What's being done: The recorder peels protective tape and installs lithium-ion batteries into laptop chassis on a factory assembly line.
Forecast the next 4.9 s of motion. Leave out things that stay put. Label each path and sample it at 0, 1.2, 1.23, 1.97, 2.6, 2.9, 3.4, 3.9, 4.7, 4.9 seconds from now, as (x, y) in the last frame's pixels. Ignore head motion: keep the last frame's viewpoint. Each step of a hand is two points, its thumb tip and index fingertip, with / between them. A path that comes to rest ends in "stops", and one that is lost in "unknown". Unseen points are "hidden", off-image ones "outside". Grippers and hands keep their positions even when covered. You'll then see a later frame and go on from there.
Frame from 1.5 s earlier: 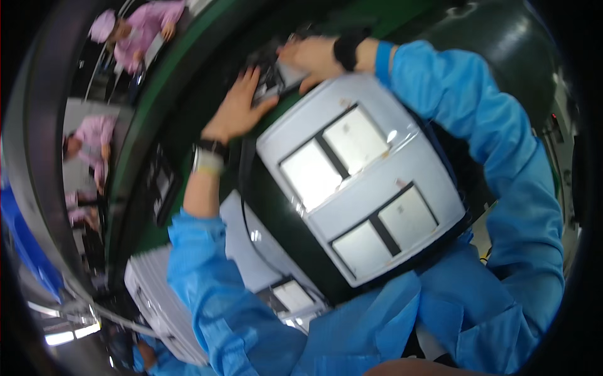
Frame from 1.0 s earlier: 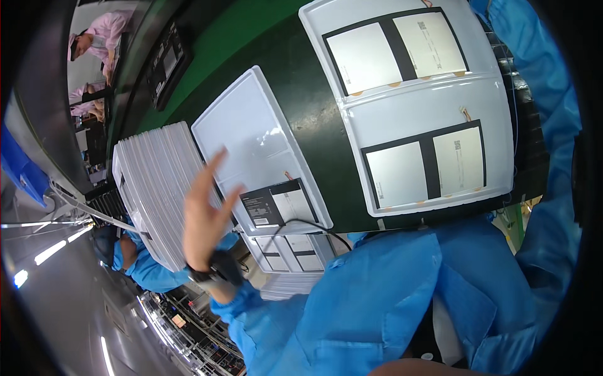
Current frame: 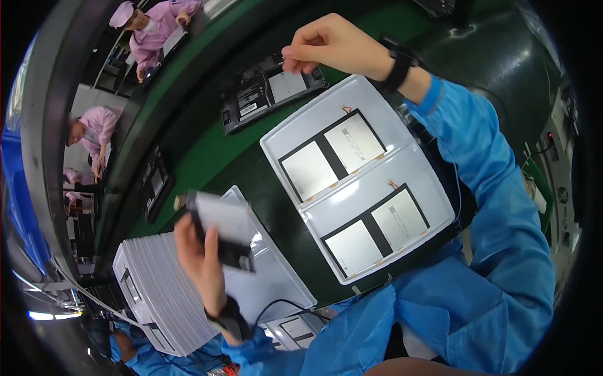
black and silver battery: (222, 231) (271, 97) (273, 97) (251, 110) (218, 124) (216, 131) (239, 133) (318, 138) (488, 40) (490, 40)
tan tape backing strip: hidden hidden hidden (273, 98) (259, 133) (265, 133) (548, 124) hidden hidden hidden
black laptop chassis: (438, 8) (438, 8) (438, 8) (438, 8) (438, 8) (438, 8) hidden hidden (415, 9) (385, 13)
left hand: (212, 227)/(196, 212) (268, 87)/(250, 84) (276, 87)/(252, 83) (232, 86)/(237, 80) (176, 118)/(207, 96) (178, 127)/(208, 94) (176, 110)/(222, 71) (275, 102)/(290, 69) outside outside
right hand: (291, 57)/(298, 63) (294, 87)/(288, 80) (294, 87)/(288, 81) (294, 90)/(292, 85) (291, 127)/(287, 120) (293, 152)/(284, 144) (558, 126)/(557, 119) (547, 134)/(543, 123) (497, 43)/(496, 39) (503, 52)/(501, 46)

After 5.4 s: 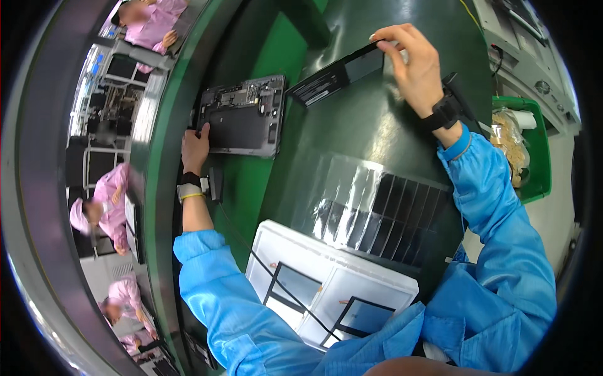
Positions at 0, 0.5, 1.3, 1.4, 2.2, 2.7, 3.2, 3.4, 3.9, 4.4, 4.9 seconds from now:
black and silver battery: (337, 75) (317, 73) (238, 172) (237, 173) (237, 192) (235, 198) (234, 201) (215, 196) (208, 265) (208, 265) hidden
black laptop chassis: (240, 117) (239, 153) (233, 182) (233, 184) (230, 189) (226, 195) (227, 199) (212, 193) (206, 265) (206, 265) hidden
left hand: (208, 124)/(195, 133) (240, 174)/(226, 172) (247, 220)/(199, 189) (248, 218)/(201, 188) (248, 223)/(215, 190) (258, 206)/(224, 185) (245, 221)/(210, 205) (223, 218)/(198, 210) (275, 343)/(255, 330) outside outside
right hand: (385, 42)/(379, 35) (361, 31)/(352, 26) (232, 119)/(229, 118) (231, 121)/(229, 119) (276, 175)/(232, 144) (262, 198)/(232, 173) (256, 196)/(236, 165) (295, 177)/(280, 143) (347, 167)/(326, 149) (342, 284)/(306, 287) (332, 354)/(309, 362)

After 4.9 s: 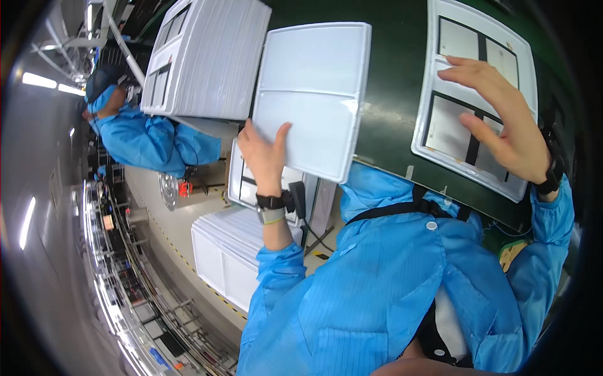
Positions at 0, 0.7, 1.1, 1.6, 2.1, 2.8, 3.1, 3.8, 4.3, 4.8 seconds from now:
empty white plastic tray: (309, 96) (195, 250) (225, 269) (205, 264) (212, 284) (177, 211) stops
left hand: (284, 125)/(248, 120) (198, 280)/(179, 269) (240, 295)/(227, 291) (249, 283)/(240, 281) (234, 259)/(219, 255) (245, 268)/(226, 260) (249, 270)/(229, 262) (200, 150)/(213, 148) (210, 120)/(224, 126) (208, 117)/(218, 120)
right hand: (474, 114)/(455, 78) (485, 226)/(446, 137) unknown

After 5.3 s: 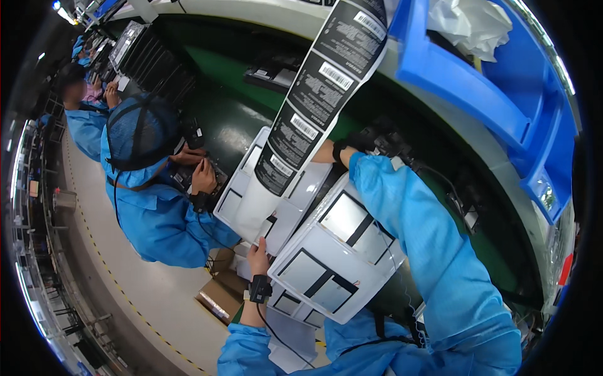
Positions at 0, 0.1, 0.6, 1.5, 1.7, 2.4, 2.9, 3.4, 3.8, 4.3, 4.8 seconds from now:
short stack of white battery trays: (273, 193) (253, 209) (261, 209) (256, 185) (256, 186) (276, 191) (311, 149) (344, 141) (345, 139) (338, 139) (343, 148)
white tray with two batteries: (273, 190) (252, 207) (260, 204) (278, 190) (278, 191) (280, 187) (308, 144) (341, 135) (338, 133) (329, 134) (336, 143)
left hand: (254, 243)/(257, 243) (245, 251)/(251, 252) (246, 247)/(252, 249) (260, 233)/(264, 241) (260, 234)/(264, 243) (257, 230)/(263, 234) (272, 257)/(265, 243) (283, 248)/(278, 248) (282, 248)/(276, 248) (276, 248)/(272, 250) (267, 268)/(265, 267)
right hand: (287, 167)/(290, 152) (277, 177)/(286, 161) (290, 171)/(290, 163) (291, 155)/(305, 155) (289, 152)/(301, 155) (306, 155)/(317, 152) (355, 134)/(356, 143) (388, 151)/(397, 154) (385, 146)/(399, 144) (378, 139)/(396, 135) (379, 161)/(395, 158)

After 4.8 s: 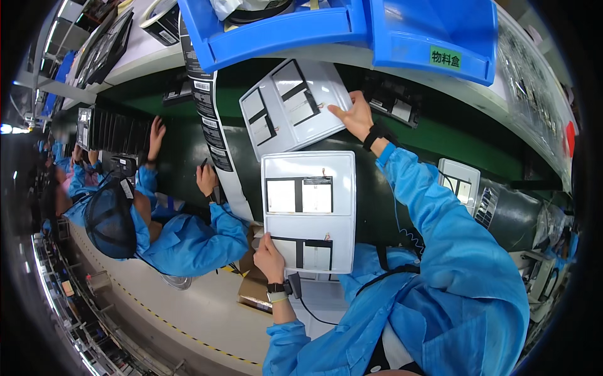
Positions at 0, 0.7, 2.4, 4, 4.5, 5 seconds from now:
short stack of white battery trays: (294, 108) (345, 106) (416, 200) (394, 199) (399, 196) (399, 196)
white tray with two batteries: (285, 107) (339, 105) (416, 195) (396, 197) stops
left hand: (267, 235)/(269, 235) (266, 231)/(268, 230) (351, 209)/(339, 197) (360, 243)/(360, 245) (372, 222)/(366, 218) (376, 220)/(370, 211)
right hand: (329, 107)/(348, 98) (384, 112)/(399, 102) (452, 219)/(459, 209) (384, 116)/(386, 111) (418, 149)/(419, 139) (412, 219)/(416, 211)

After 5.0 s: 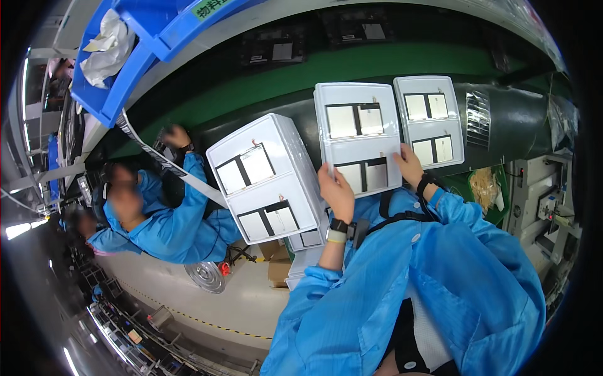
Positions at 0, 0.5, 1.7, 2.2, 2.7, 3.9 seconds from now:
white tray with two batteries: (358, 138) (293, 158) (250, 183) (262, 177) stops
left hand: (335, 170)/(328, 163) (258, 212)/(251, 206) (275, 197)/(248, 192) (267, 252)/(256, 250) (256, 230)/(258, 224) (252, 215)/(251, 204)
right hand: (394, 156)/(397, 145) (356, 181)/(355, 162) (419, 199)/(418, 197) (410, 196)/(411, 193) (396, 203)/(398, 197) (399, 163)/(401, 158)

